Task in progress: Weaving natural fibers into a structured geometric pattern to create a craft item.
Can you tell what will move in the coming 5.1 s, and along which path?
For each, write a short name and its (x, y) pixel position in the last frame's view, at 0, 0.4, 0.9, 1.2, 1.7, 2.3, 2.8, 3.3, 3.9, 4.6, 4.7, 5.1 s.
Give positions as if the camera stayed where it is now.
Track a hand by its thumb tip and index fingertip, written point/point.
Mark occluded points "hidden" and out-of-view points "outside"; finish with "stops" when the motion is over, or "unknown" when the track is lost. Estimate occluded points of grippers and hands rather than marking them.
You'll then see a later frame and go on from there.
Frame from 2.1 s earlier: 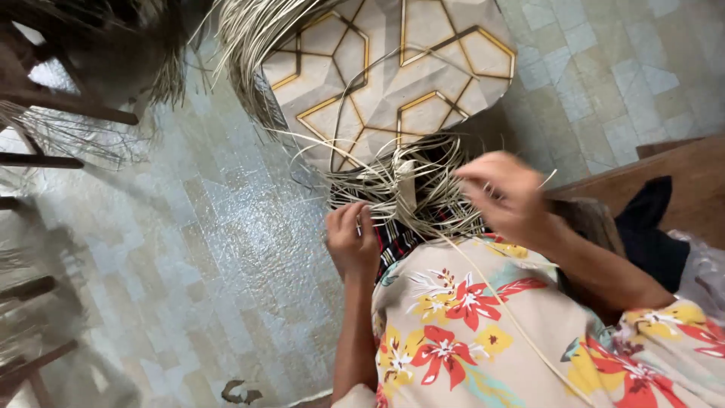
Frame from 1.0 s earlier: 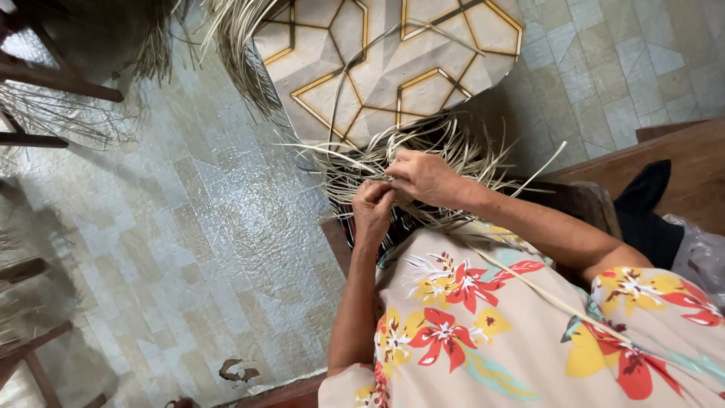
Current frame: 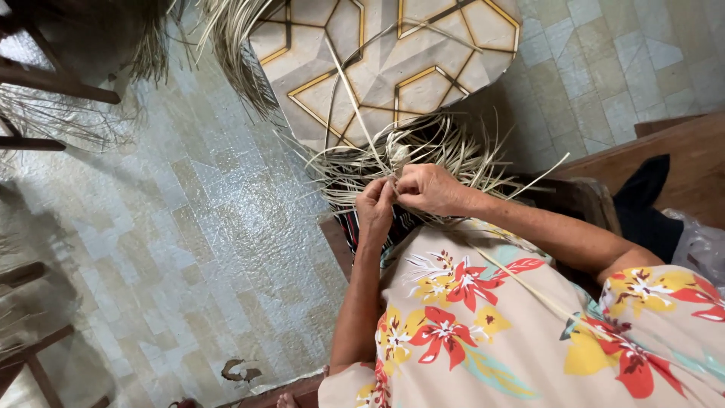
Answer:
left hand: (394, 182)/(399, 181) (398, 186)/(398, 183) (403, 189)/(402, 187) (398, 185)/(399, 186) (394, 184)/(394, 184) (399, 181)/(396, 191) (354, 158)/(359, 165) (397, 183)/(392, 180) (394, 178)/(385, 177) (397, 176)/(395, 180) (396, 181)/(394, 184) (422, 210)/(420, 212)
right hand: (395, 199)/(400, 197) (417, 196)/(422, 204) (408, 180)/(394, 180) (393, 176)/(382, 170) (408, 192)/(406, 192) (409, 226)/(401, 212) (418, 209)/(427, 207) (415, 206)/(418, 205) (394, 181)/(383, 174) (379, 213)/(376, 213) (373, 258)/(364, 260) (404, 176)/(407, 170)

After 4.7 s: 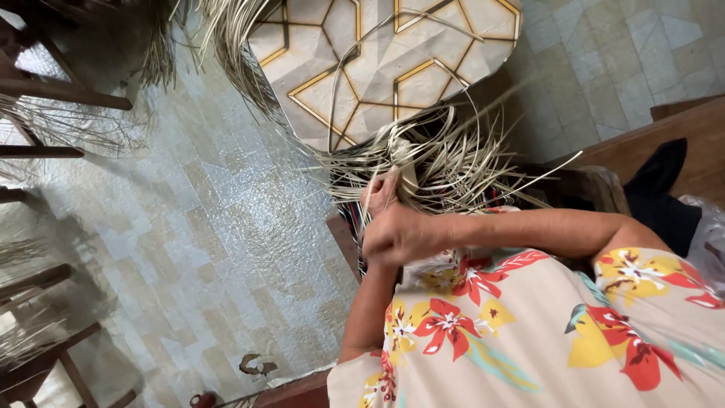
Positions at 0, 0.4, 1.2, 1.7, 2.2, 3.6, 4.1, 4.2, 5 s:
left hand: (398, 178)/(396, 181) (423, 206)/(421, 209) (397, 187)/(394, 181) (393, 182)/(389, 176) (392, 178)/(396, 174) (397, 179)/(391, 177) (389, 176)/(389, 177) (388, 174)/(389, 176) (385, 179)/(385, 172)
right hand: (375, 256)/(366, 258) (403, 174)/(406, 168) (392, 183)/(393, 179) (381, 174)/(374, 169) (399, 190)/(402, 189) (405, 176)/(404, 174) (398, 183)/(391, 168) stops

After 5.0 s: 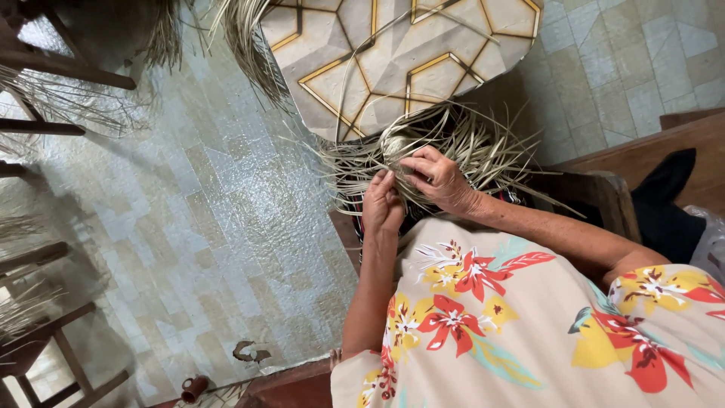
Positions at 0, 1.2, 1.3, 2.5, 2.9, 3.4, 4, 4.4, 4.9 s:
left hand: (392, 171)/(392, 164) (398, 170)/(395, 172) (396, 169)/(394, 171) (390, 173)/(374, 161) (392, 173)/(358, 162) (391, 166)/(387, 165) (401, 164)/(399, 168) (400, 171)/(400, 174) (388, 170)/(389, 171)
right hand: (403, 174)/(398, 161) (405, 172)/(397, 160) (404, 173)/(397, 161) (388, 165)/(385, 165) (395, 163)/(395, 169) (388, 160)/(390, 157) (370, 211)/(378, 210) (375, 253)/(369, 259) (408, 184)/(420, 172)

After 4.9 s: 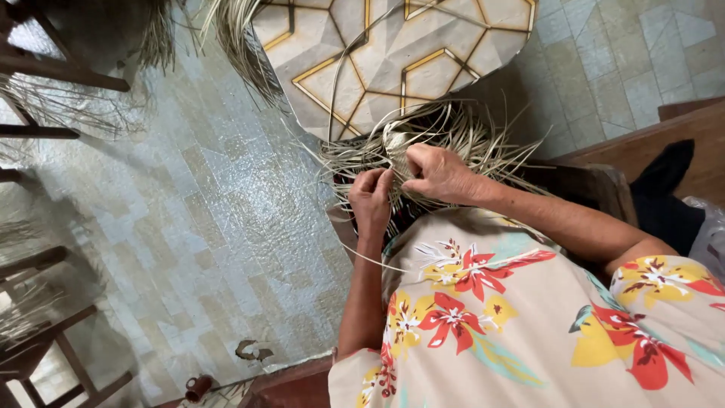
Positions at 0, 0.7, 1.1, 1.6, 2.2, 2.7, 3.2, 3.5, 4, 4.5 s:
partly woven straw piece with loose strands: (401, 159) (398, 170) (398, 171) (397, 163) (397, 164) (410, 164) (411, 162) (412, 168) (412, 178) (410, 186)
left hand: (385, 170)/(386, 171) (384, 177)/(385, 171) (384, 176)/(383, 168) (380, 170)/(384, 169) (389, 183)/(391, 186) (403, 209)/(388, 171) (298, 239)/(291, 234) (387, 179)/(346, 148) (400, 190)/(403, 182) (385, 201)/(389, 197)
right hand: (406, 183)/(417, 171) (372, 169)/(374, 167) (374, 162)/(377, 159) (405, 179)/(408, 178) (559, 15)/outside (429, 204)/(436, 186) (438, 188)/(428, 184) (439, 210)/(443, 211) (393, 174)/(401, 169) (377, 167)/(398, 164)

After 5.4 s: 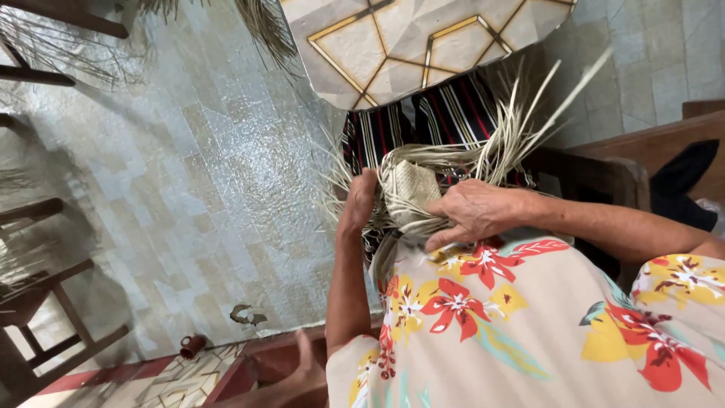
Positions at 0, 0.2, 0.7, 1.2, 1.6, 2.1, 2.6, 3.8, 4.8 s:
partly woven straw piece with loose strands: (412, 190) (434, 180) (436, 148) (430, 145) (431, 148) (430, 151) (403, 147) (415, 137) (412, 147)
left hand: (364, 169)/(389, 179) (385, 187)/(428, 153) (400, 145)/(407, 122) (432, 162)/(411, 146) (423, 159)/(386, 135) (413, 153)/(413, 159) (359, 139)/(370, 144) (422, 152)/(420, 139) (403, 157)/(410, 154)
right hand: (428, 247)/(445, 224) (433, 215)/(447, 206) (453, 136)/(458, 146) (416, 130)/(425, 104) (419, 148)/(420, 117) (424, 131)/(418, 82) (491, 70)/(494, 36) (409, 139)/(432, 116) (381, 155)/(385, 151)

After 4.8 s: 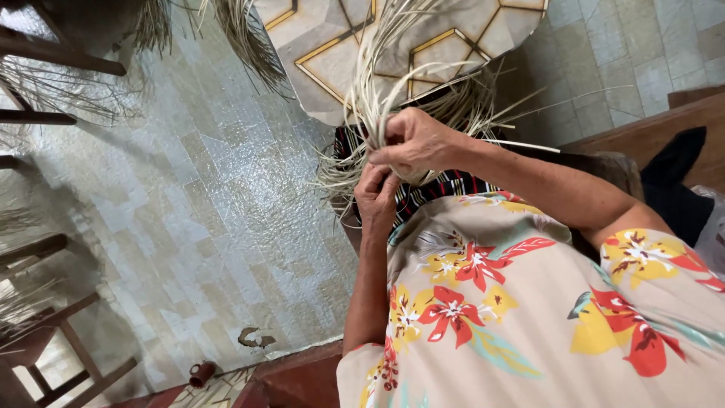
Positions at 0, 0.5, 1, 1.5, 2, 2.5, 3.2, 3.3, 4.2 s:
partly woven straw piece with loose strands: (400, 155) (384, 159) (379, 156) (380, 148) (389, 147) stops
left hand: (393, 166)/(399, 162) (361, 162)/(375, 188) (365, 187)/(356, 186) (383, 178)/(379, 173) (399, 172)/(395, 173) (398, 172)/(390, 168) (385, 174)/(382, 171) (401, 171)/(391, 172) (377, 176)/(378, 168)
right hand: (370, 164)/(374, 161) (381, 134)/(379, 131) (398, 182)/(404, 176) (374, 186)/(393, 173) (398, 170)/(407, 165) (403, 158)/(397, 137) (409, 154)/(402, 137) (409, 158)/(401, 143) (404, 175)/(422, 167)

